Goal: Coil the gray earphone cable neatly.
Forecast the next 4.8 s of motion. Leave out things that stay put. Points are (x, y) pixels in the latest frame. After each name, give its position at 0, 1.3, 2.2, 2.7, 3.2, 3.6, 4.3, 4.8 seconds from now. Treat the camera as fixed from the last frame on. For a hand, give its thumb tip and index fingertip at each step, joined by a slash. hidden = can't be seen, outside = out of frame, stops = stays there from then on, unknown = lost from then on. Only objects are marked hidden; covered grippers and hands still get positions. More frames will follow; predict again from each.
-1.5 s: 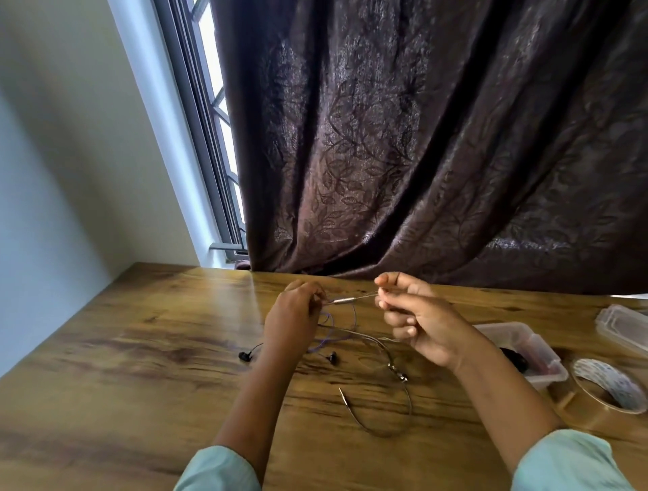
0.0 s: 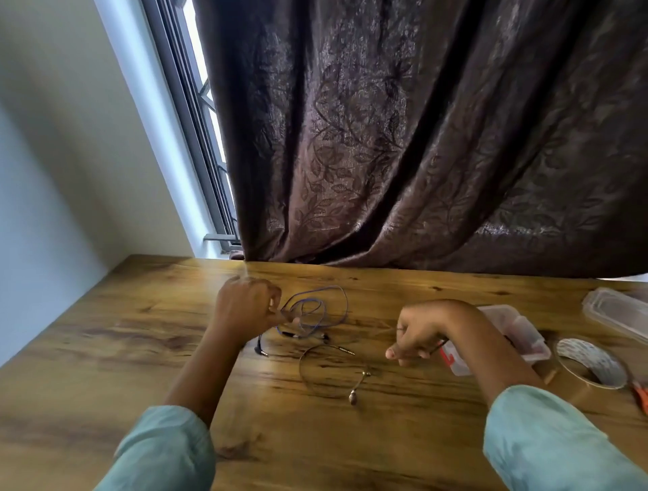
gray earphones: (339, 362) (356, 348) (374, 347) (324, 378) (319, 378) (336, 375) (389, 309) (380, 337)
left hand: (301, 315)/(271, 308) (371, 302)/(367, 293) (377, 296)/(375, 285) (310, 285)/(316, 299) (250, 260)/(250, 261) (240, 283)/(250, 278) (237, 291)/(248, 306) (348, 390)/(356, 391)
right hand: (383, 358)/(404, 365) (371, 275)/(367, 270) (378, 266)/(366, 268) (410, 267)/(403, 250) (405, 290)/(391, 290) (385, 306)/(376, 312) (405, 291)/(402, 291) (376, 245)/(385, 283)

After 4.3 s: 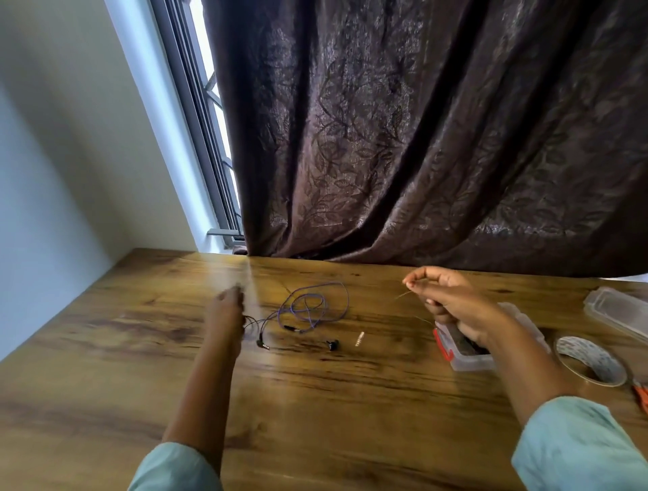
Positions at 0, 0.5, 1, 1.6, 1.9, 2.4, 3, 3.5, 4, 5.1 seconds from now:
gray earphones: (390, 304) (380, 331) (380, 306) (342, 317) (336, 305) (324, 339) (342, 317) (346, 319) (316, 285) (317, 286)
left hand: (239, 284)/(251, 298) (348, 383)/(356, 384) (384, 292)/(393, 300) (365, 275)/(365, 287) (335, 269)/(340, 290) (307, 242)/(310, 221) (347, 278)/(377, 255) (325, 300)/(337, 302) (300, 253)/(324, 231) (315, 268)/(324, 239)
right hand: (406, 285)/(403, 285) (377, 238)/(386, 276) (396, 226)/(408, 266) (347, 288)/(348, 281) (409, 246)/(403, 275) (338, 335)/(351, 357) (365, 264)/(361, 283) (354, 328)/(376, 347) (336, 306)/(339, 333) (353, 301)/(345, 329)

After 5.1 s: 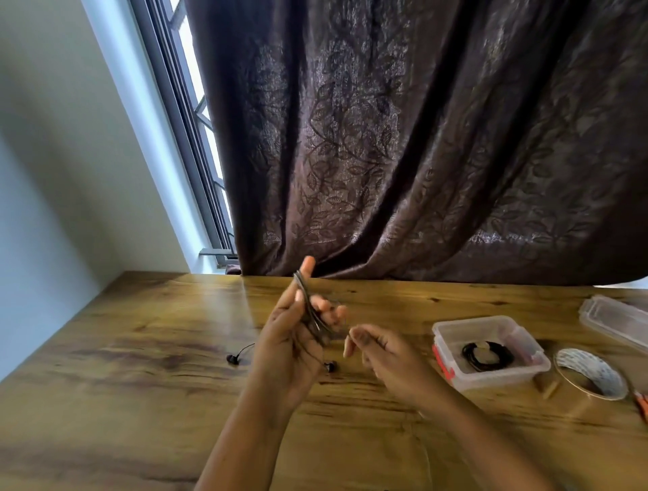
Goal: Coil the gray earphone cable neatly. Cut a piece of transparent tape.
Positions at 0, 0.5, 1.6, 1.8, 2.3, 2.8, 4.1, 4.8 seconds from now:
gray earphones: (314, 312) (348, 324) (300, 331) hidden hidden hidden (554, 425) (625, 438)
left hand: (311, 294)/(319, 263) (353, 322)/(364, 329) (312, 302)/(333, 306) (360, 351)/(387, 359) (358, 337)/(389, 335) (348, 333)/(371, 336) (449, 405)/(447, 396) (452, 397)/(451, 389)
right hand: (351, 325)/(344, 355) (352, 352)/(357, 365) (331, 386)/(324, 380) (348, 341)/(345, 343) (367, 315)/(358, 317) (372, 324)/(352, 321) (470, 408)/(469, 405) (527, 394)/(510, 382)

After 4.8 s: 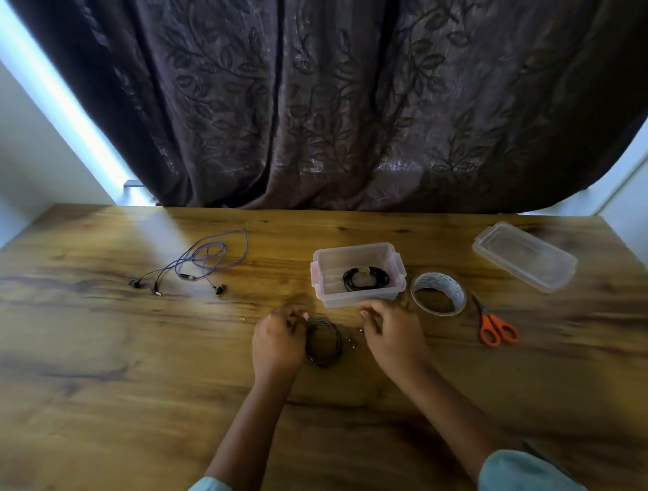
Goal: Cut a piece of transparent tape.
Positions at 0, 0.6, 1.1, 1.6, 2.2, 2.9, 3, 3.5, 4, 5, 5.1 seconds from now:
gray earphones: (322, 341) (394, 349) stops
brown tape roll: (437, 302) (436, 302) (442, 320) (438, 335) (445, 320) (451, 316) (451, 316) (445, 316) (443, 324) (450, 326) (450, 327)
orange-handled scissors: (492, 324) (492, 324) (492, 324) (492, 324) (492, 324) (478, 328) (480, 323) (468, 309) (472, 315) (511, 314) (504, 310)
left hand: (302, 314)/(306, 307) (414, 314)/(409, 295) (421, 294)/(425, 293) (411, 294)/(435, 297) (436, 276)/(451, 275) (442, 274)/(458, 272) (441, 275)/(459, 272) (446, 271)/(466, 271) (452, 279)/(471, 282) stops
right hand: (362, 310)/(354, 301) (437, 316)/(434, 298) (457, 328)/(451, 318) (453, 336)/(447, 333) (451, 339)/(450, 339) (502, 328)/(501, 310) (501, 330)/(502, 314) (470, 322)/(461, 306) (455, 328)/(457, 314) (518, 336)/(512, 313) (507, 332)/(503, 306)

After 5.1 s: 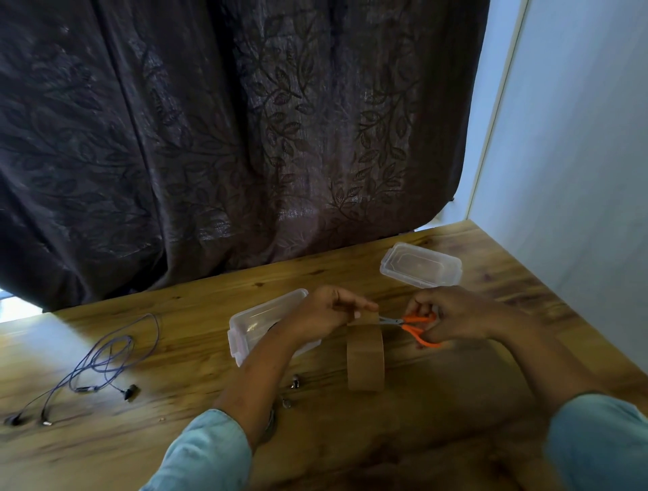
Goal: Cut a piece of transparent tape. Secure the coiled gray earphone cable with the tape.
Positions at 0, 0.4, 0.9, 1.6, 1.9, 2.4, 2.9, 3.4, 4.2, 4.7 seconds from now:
brown tape roll: (366, 358) (365, 360) (365, 357) (364, 358) (365, 360) (365, 360) (365, 360) (363, 360) (370, 317) (377, 313)
orange-handled scissors: (410, 325) (401, 322) (401, 320) (398, 320) (391, 322) (395, 332) (402, 336) hidden hidden (406, 342)
piece of tape: hidden hidden hidden (363, 313) (370, 304) (354, 304) (339, 297) (336, 298) (309, 298) (293, 328)
left hand: (358, 315)/(374, 305) (357, 315)/(375, 305) (358, 315)/(380, 306) (356, 314)/(374, 301) (363, 302)/(378, 294) (352, 305)/(360, 286) (333, 299)/(340, 283) (330, 299)/(338, 285) (307, 303)/(313, 288) (293, 346)/(297, 318)
right hand: (413, 347)/(405, 324) (402, 343)/(393, 318) (409, 327)/(396, 315) (398, 335)/(387, 316) (392, 333)/(381, 316) (393, 348)/(392, 337) (404, 349)/(406, 333) (392, 333)/(385, 342) (365, 332)/(355, 303) (301, 326)/(273, 309)

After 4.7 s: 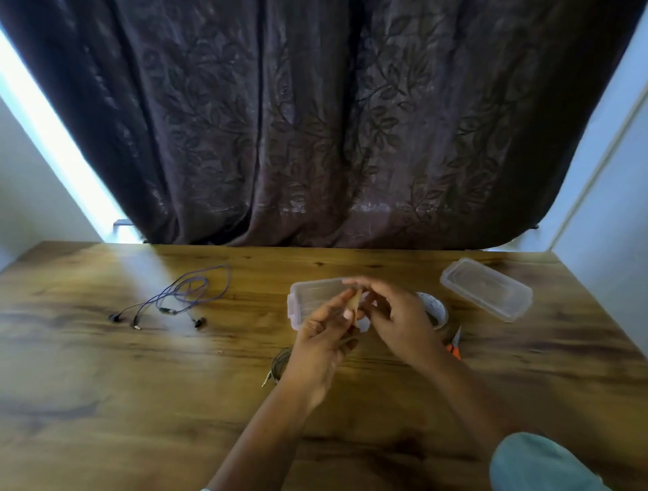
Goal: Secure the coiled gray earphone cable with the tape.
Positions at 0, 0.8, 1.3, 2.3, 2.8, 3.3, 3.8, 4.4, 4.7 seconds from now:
gray earphones: (281, 366) (281, 366) (301, 380) (275, 371) (241, 356) (219, 340) (217, 328) (227, 325) (232, 334)
piece of tape: (355, 302) (338, 323) (293, 356) (272, 338) (236, 328) (215, 317) (214, 309) (223, 305) (231, 311)
left hand: (353, 316)/(361, 294) (270, 358)/(269, 345) (283, 363)/(279, 345) (267, 348)/(281, 358) (237, 326)/(252, 340) (213, 308)/(230, 325) (210, 291)/(222, 308) (214, 286)/(222, 303) (226, 293)/(240, 304)
right hand: (361, 303)/(341, 280) (338, 327)/(337, 323) (300, 359)/(296, 355) (273, 347)/(272, 344) (236, 334)/(250, 317) (214, 322)/(220, 319) (213, 311)/(213, 302) (228, 306)/(231, 299) (237, 315)/(239, 309)

